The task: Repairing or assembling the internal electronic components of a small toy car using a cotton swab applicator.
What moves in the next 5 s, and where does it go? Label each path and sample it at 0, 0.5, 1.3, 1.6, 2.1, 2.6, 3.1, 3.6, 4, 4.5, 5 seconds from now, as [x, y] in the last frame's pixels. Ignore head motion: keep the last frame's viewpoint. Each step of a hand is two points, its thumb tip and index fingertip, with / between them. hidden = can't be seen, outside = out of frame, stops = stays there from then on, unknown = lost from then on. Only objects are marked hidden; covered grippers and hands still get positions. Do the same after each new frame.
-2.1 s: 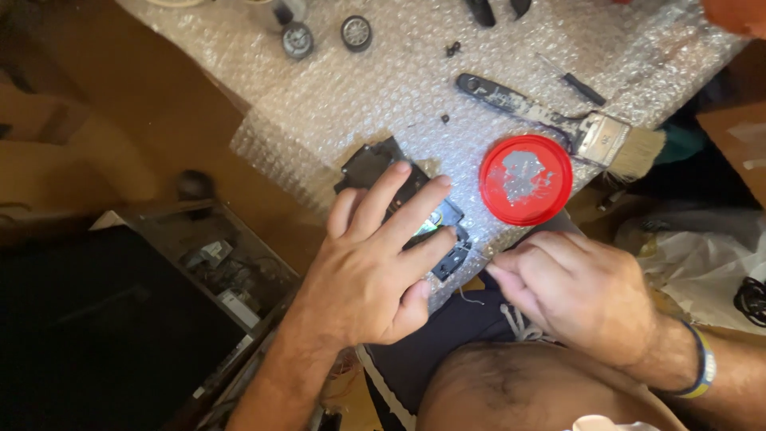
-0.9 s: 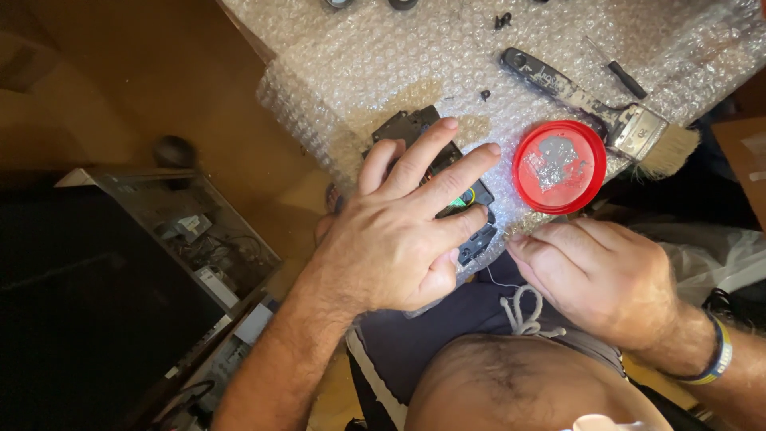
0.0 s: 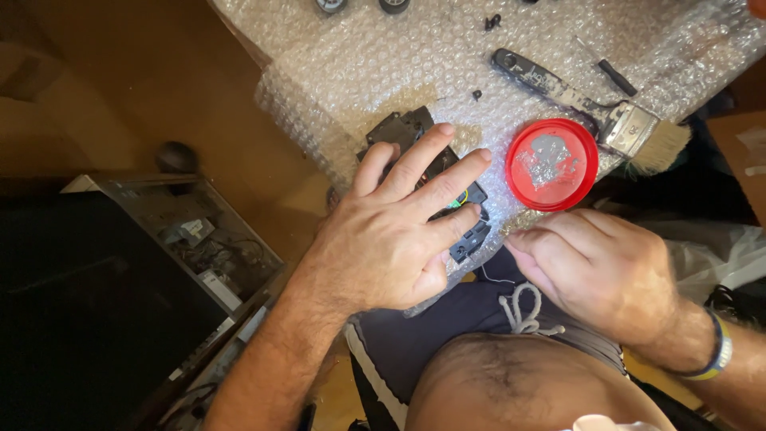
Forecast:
thin swab applicator with gray-coated tip: hidden hidden [556, 234] [597, 205] [609, 181] [601, 186] [567, 228] [556, 219] [575, 208] [594, 218] [610, 205]
left hand: [434, 248]/[471, 218] [430, 249]/[473, 218] [427, 295]/[455, 207] outside/[411, 341] [595, 294]/[580, 243] [636, 309]/[623, 261] [502, 394]/[505, 373] [415, 320]/[407, 343] [409, 328]/[407, 328] [473, 388]/[459, 346] [490, 349]/[473, 320]
right hand: [505, 246]/[523, 243] [507, 248]/[524, 246] [587, 235]/[584, 244] [627, 214]/[627, 216] [625, 199]/[640, 184] [622, 207]/[629, 187] [592, 235]/[598, 221] [578, 221]/[580, 209] [597, 213]/[603, 201] [619, 224]/[624, 211] [632, 217]/[642, 197]

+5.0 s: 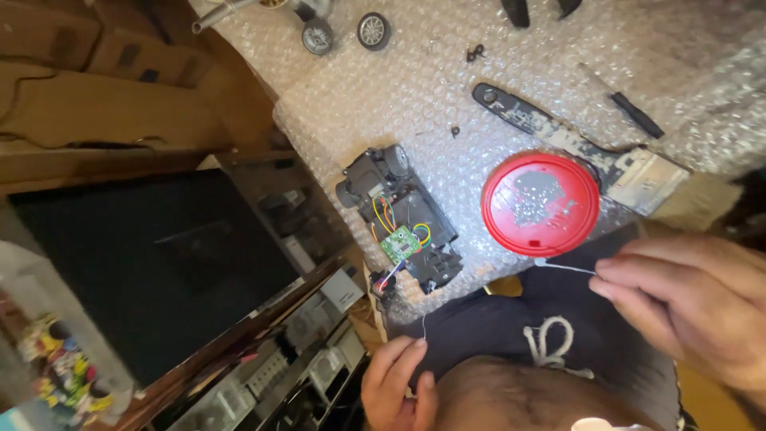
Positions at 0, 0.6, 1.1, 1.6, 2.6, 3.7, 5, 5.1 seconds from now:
thin swab applicator with gray-coated tip: [569, 268] [571, 289] [631, 281] [657, 301] [571, 242] [485, 289] [452, 287] [452, 288]
left hand: [427, 376]/[422, 345] [434, 352]/[432, 323] [349, 346]/[359, 321] [406, 322]/[401, 311] [440, 357]/[442, 354] [403, 357]/[412, 327] [440, 316]/[423, 294] [438, 317]/[423, 294]
right hand: [595, 287]/[605, 268] [619, 310]/[604, 284] [676, 306]/[670, 282] [671, 310]/[670, 304] [593, 264]/[604, 250] [507, 300]/[508, 288] [478, 291]/[482, 287] [477, 293]/[481, 287]

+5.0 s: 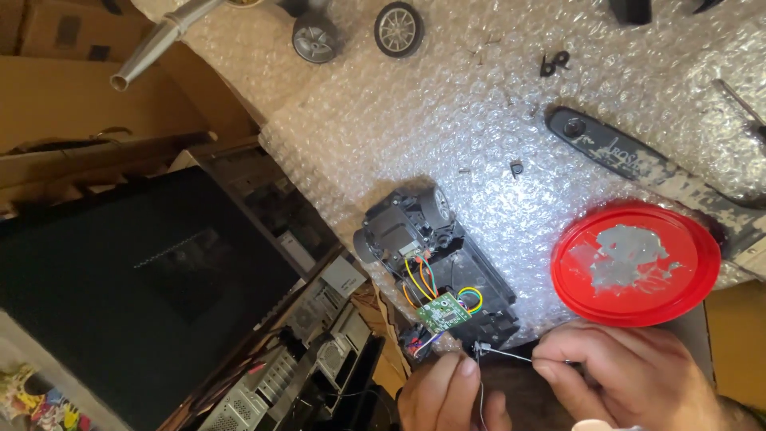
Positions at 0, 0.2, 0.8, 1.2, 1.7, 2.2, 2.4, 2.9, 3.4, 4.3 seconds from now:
left hand: [499, 397]/[473, 365] [496, 397]/[474, 366] [495, 404]/[465, 374] [481, 384]/[470, 373] [471, 366]/[475, 365] [473, 364]/[473, 365] [467, 360]/[472, 365] [473, 361]/[473, 364] stops

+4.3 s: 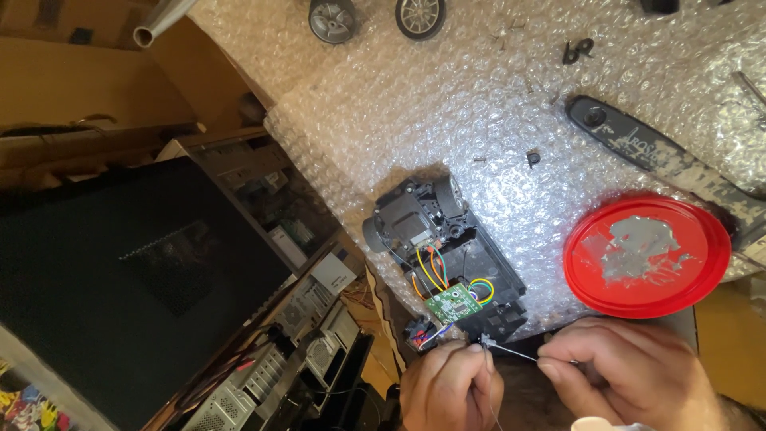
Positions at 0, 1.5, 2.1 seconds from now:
thin swab applicator with gray-coated tip: [515, 351] [738, 298] [728, 279]
left hand: [481, 353]/[481, 354] outside/[516, 414] outside/[670, 400]
right hand: [545, 361]/[553, 356] outside outside

